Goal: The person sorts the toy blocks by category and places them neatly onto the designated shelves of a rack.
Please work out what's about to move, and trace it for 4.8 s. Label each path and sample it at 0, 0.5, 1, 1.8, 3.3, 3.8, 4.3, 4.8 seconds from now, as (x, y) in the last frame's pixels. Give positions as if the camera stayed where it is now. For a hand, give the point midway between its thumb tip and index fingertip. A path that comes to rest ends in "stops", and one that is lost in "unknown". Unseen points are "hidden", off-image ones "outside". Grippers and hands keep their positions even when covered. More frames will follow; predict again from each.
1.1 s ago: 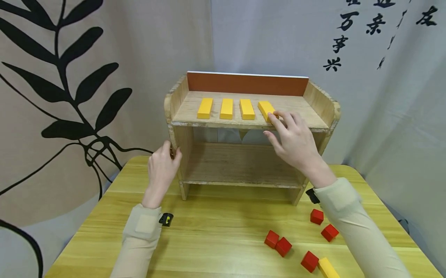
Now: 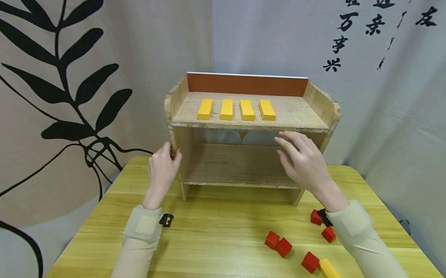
yellow rectangular block: (329, 269) (329, 269) (329, 269) (330, 271) (328, 253) (329, 251) (326, 232) (319, 203)
right hand: (273, 144) (292, 191) (302, 226) (321, 262) (324, 254) (327, 252) (324, 233) (318, 206)

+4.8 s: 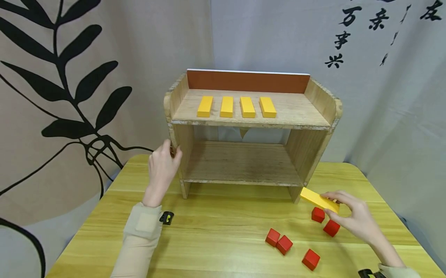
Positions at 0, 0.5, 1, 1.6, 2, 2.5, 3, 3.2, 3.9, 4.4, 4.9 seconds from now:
yellow rectangular block: (320, 201) (317, 169) (314, 142) (303, 120) (297, 118) (296, 118) (292, 112) (290, 110) stops
right hand: (319, 204) (318, 174) (314, 146) (303, 124) (297, 120) (299, 124) (291, 122) (288, 122) (283, 121) (280, 150) (268, 189)

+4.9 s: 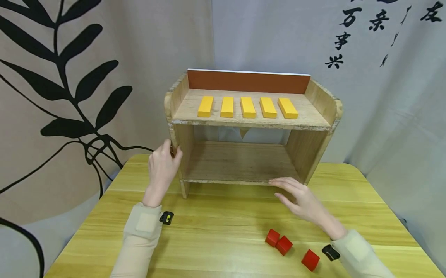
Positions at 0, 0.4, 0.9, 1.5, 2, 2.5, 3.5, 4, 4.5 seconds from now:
red cube: (272, 237) (272, 237) (272, 237) (270, 234) (267, 230) (260, 217) (231, 184) (219, 172) (212, 172)
right hand: (268, 189) (267, 214) (265, 238) (263, 233) (261, 228) (253, 217) (227, 185) (213, 173) (207, 172)

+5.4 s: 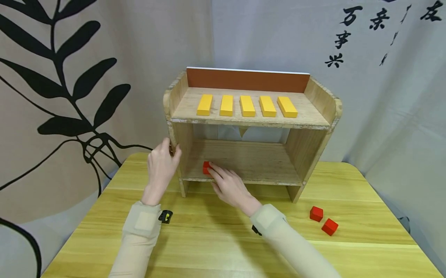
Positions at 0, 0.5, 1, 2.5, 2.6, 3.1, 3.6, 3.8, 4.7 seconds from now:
red cube: (283, 246) (283, 246) (283, 246) (285, 243) (285, 243) (285, 242) (282, 237) (280, 233) (265, 210)
right hand: (205, 175) (204, 174) (220, 184) (278, 241) (279, 243) (278, 242) (275, 237) (273, 233) (258, 209)

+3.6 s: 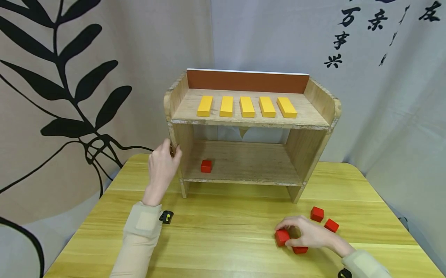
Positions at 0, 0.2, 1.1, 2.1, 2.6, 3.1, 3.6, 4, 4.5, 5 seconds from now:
red cube: (282, 237) (280, 233) (265, 210) (245, 178) (232, 174) (226, 171) (226, 171) (224, 168) stops
right hand: (275, 237) (273, 233) (259, 209) (239, 178) (226, 173) (220, 170) (223, 175) (220, 170) (220, 171) (232, 180)

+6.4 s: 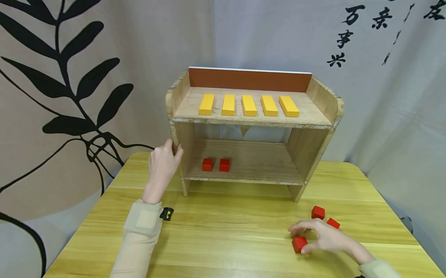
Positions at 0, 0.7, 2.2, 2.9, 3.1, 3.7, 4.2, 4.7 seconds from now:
red cube: (300, 245) (299, 243) (270, 195) (253, 176) (249, 176) (244, 174) (240, 170) (238, 166)
right hand: (291, 240) (292, 242) (266, 196) (249, 176) (245, 176) (239, 176) (237, 175) (235, 172)

